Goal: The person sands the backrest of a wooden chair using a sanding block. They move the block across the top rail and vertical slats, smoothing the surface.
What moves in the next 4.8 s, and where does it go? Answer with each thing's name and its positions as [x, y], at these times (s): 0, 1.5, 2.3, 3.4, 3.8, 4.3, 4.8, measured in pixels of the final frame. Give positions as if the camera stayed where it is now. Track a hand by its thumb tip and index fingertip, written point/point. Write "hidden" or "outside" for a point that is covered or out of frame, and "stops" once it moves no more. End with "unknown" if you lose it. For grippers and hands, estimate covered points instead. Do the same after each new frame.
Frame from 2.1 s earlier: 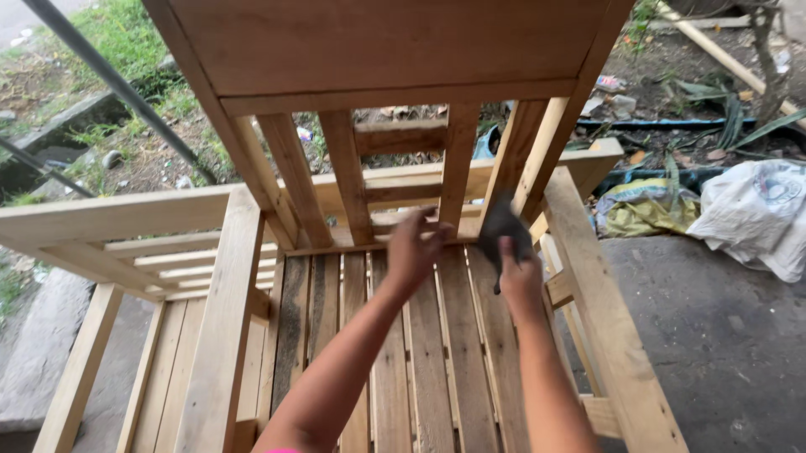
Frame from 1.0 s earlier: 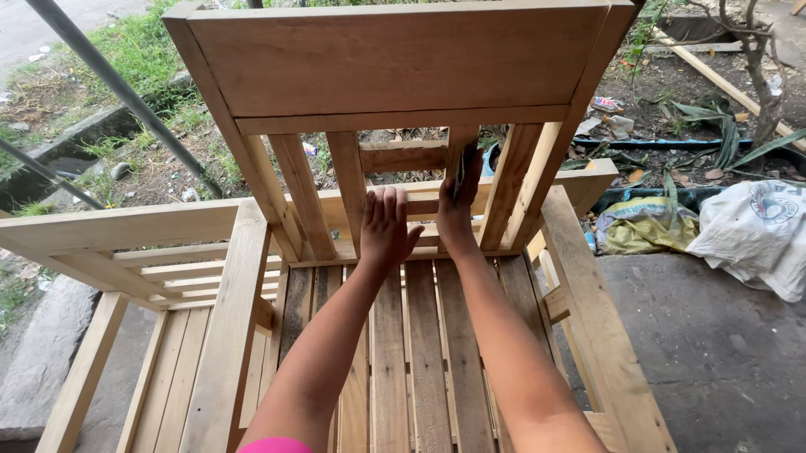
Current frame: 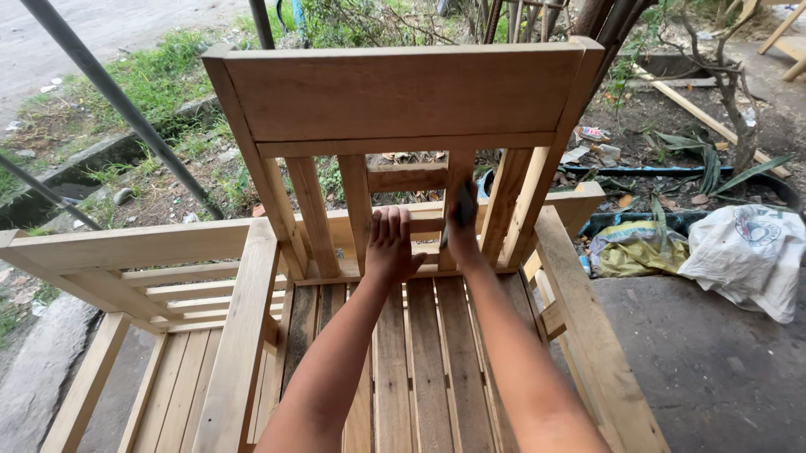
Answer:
dark sandpaper sheet: [463, 205] [456, 225] [454, 243] [473, 272] [493, 247] [505, 233] [501, 248]
left hand: [425, 254]/[401, 207] [417, 256]/[404, 211] [416, 252]/[403, 208] [416, 247]/[400, 209] [455, 240]/[463, 205] [431, 258]/[455, 231] [437, 259]/[460, 231]
right hand: [447, 193]/[467, 168] [425, 225]/[467, 201] [434, 256]/[454, 229] [472, 271]/[473, 267] [475, 247]/[486, 237] [496, 219]/[503, 213] [495, 237]/[508, 225]

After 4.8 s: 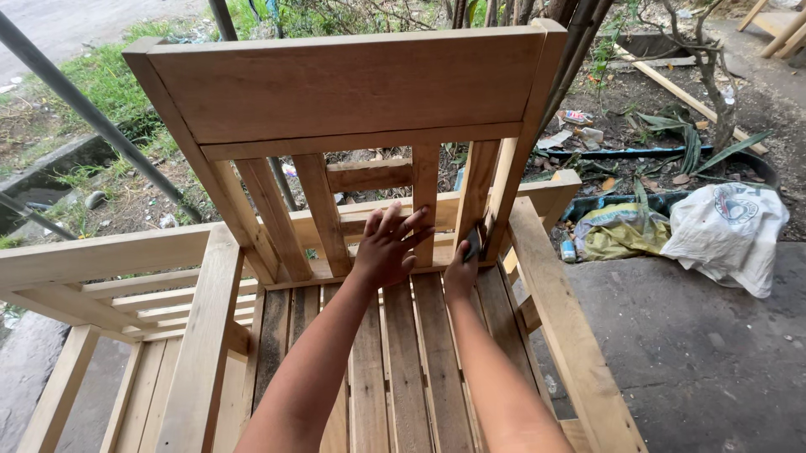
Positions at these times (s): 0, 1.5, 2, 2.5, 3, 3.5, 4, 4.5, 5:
dark sandpaper sheet: [475, 242] [489, 170] [477, 204] [476, 168] [473, 154] [473, 221] [472, 249] [472, 234] [443, 224]
left hand: [410, 256]/[431, 227] [414, 255]/[433, 228] [413, 256]/[429, 230] [411, 253]/[425, 240] [411, 252]/[424, 239] [411, 251]/[423, 238] [414, 251]/[425, 238] [413, 253]/[424, 239] [397, 223]/[433, 206]
right hand: [468, 230]/[481, 218] [464, 177]/[497, 155] [443, 203]/[483, 186] [466, 197]/[461, 158] [478, 185]/[454, 150] [476, 244]/[452, 218] [480, 265]/[453, 244] [485, 260]/[461, 228] [456, 203]/[451, 202]

